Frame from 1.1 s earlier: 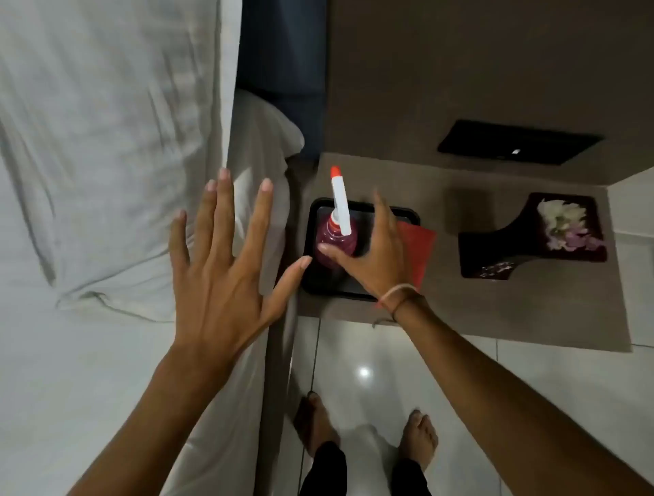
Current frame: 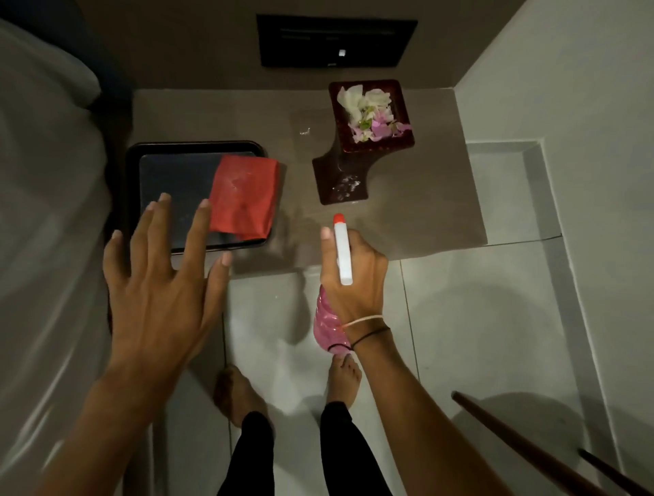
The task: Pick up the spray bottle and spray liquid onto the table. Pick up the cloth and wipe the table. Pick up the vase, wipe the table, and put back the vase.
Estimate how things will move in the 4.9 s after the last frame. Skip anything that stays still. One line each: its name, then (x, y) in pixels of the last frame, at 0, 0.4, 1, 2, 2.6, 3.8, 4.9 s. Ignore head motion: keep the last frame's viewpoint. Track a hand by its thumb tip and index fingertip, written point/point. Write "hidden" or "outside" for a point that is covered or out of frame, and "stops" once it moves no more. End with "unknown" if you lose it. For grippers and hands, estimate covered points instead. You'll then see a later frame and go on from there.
pink spray bottle: (335, 299) (196, 212) (100, 165) (209, 186) stops
red cloth: (244, 195) (244, 195) (244, 195) (269, 214) (362, 278) (394, 204) (352, 181)
dark red vase with flowers: (359, 145) (359, 145) (359, 145) (359, 145) (359, 145) (361, 154) (360, 131)
left hand: (217, 254)/(192, 204) (66, 237)/(3, 174) (15, 220)/outside (244, 224)/(241, 194) (411, 162)/(414, 83) (390, 141)/(417, 89) (389, 116)/(412, 67)
right hand: (328, 225)/(328, 248) (166, 149)/(193, 161) (86, 151)/(121, 95) (278, 225)/(278, 209) (357, 296)/(362, 262) (385, 231)/(432, 202) (325, 197)/(337, 175)

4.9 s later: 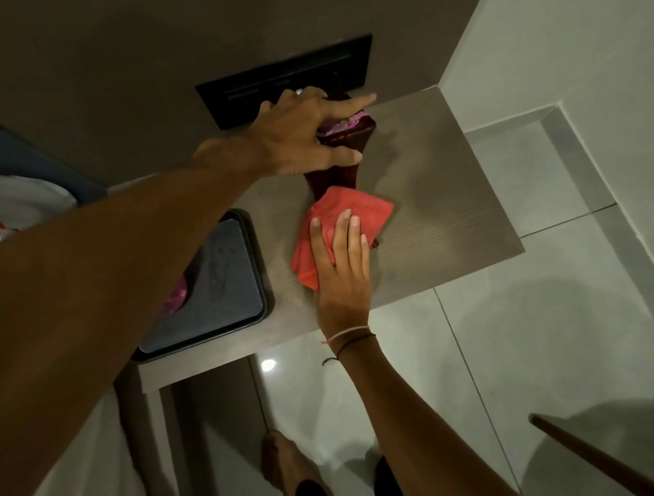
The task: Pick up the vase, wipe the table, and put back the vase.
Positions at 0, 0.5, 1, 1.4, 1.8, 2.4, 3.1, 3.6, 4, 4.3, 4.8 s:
red cloth: (337, 233) (341, 247) (345, 259) (399, 255) (348, 258) (417, 262) (349, 316) (429, 244) (324, 270) (345, 337) (308, 313)
dark red vase with flowers: (335, 172) (337, 180) (328, 176) (331, 181) (331, 179) (337, 182) (342, 193) (311, 152) (321, 135) (348, 183) (334, 198)
left hand: (357, 156)/(370, 91) (360, 157)/(371, 92) (346, 153)/(357, 88) (346, 150)/(357, 85) (349, 150)/(357, 84) (351, 156)/(362, 90) (361, 191)/(376, 116) (325, 148)/(341, 71) (336, 132)/(352, 45) (368, 190)/(388, 117) (286, 277)/(288, 244)

